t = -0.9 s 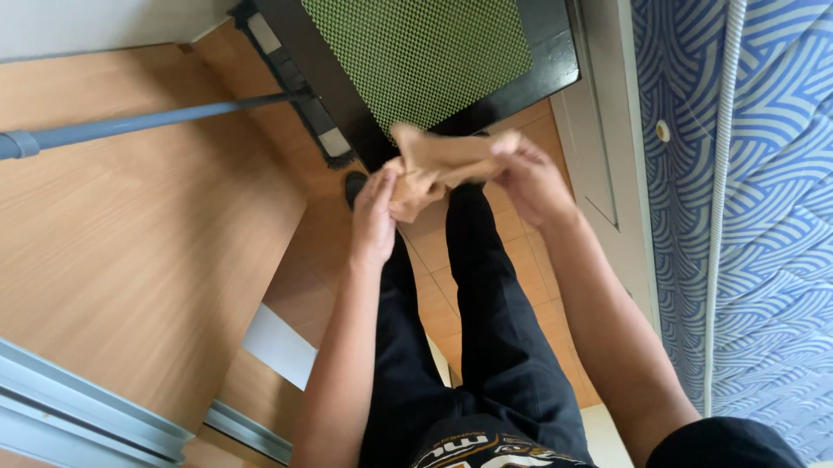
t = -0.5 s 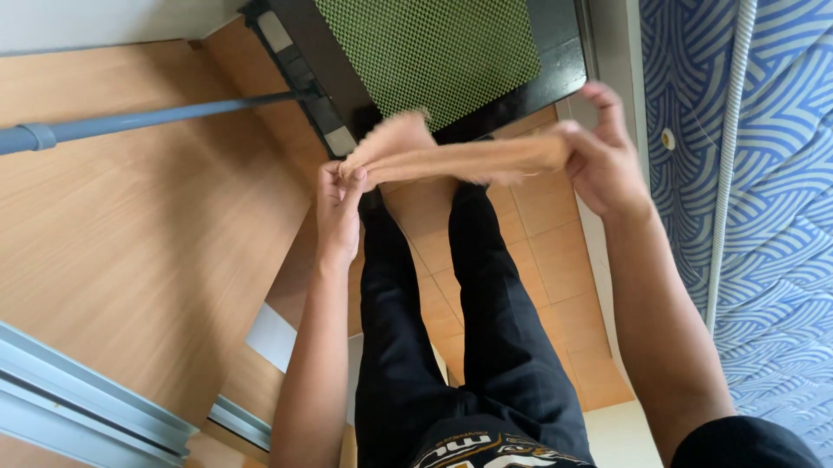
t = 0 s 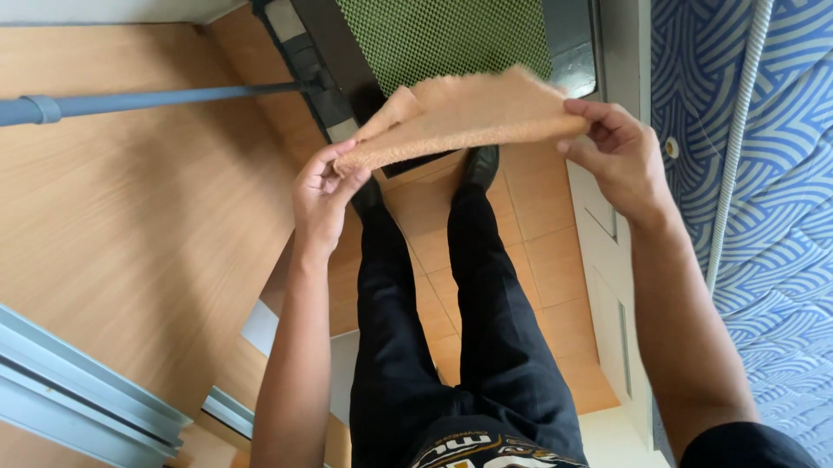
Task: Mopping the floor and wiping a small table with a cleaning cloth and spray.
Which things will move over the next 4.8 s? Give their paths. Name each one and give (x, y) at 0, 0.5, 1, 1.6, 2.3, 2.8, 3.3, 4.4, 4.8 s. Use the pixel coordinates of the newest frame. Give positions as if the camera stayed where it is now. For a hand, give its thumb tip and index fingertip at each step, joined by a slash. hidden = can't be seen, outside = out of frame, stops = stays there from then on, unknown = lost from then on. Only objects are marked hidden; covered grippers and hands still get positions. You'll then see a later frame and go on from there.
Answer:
peach cleaning cloth: (458, 120) (454, 108) (450, 63) (414, 138) (363, 144) (327, 154) (368, 131) (456, 141) (439, 143)
left hand: (355, 164)/(349, 146) (353, 142)/(339, 138) (407, 107)/(399, 104) (409, 183)/(408, 159) (336, 177)/(354, 172) (296, 173)/(314, 171) (297, 149)/(308, 144) (409, 152)/(408, 93) (418, 130)/(423, 119)
right hand: (563, 143)/(566, 110) (589, 91)/(589, 82) (508, 91)/(515, 88) (454, 179)/(439, 159) (399, 174)/(394, 144) (374, 191)/(367, 164) (423, 157)/(428, 126) (528, 156)/(532, 139) (472, 127)/(462, 128)

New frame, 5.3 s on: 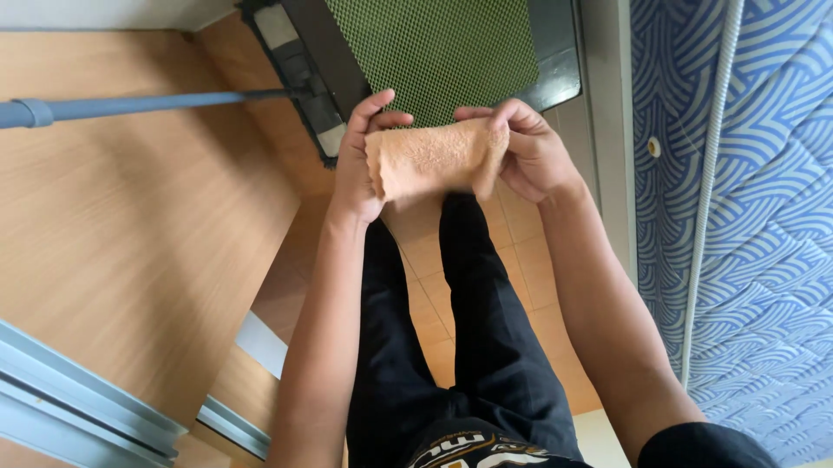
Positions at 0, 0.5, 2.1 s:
peach cleaning cloth: (435, 159) (424, 145) hidden
left hand: (401, 146)/(399, 108) (372, 132)/(393, 123) (283, 106)/(322, 86)
right hand: (493, 124)/(488, 113) (454, 139)/(444, 120) (286, 34)/(289, 26)

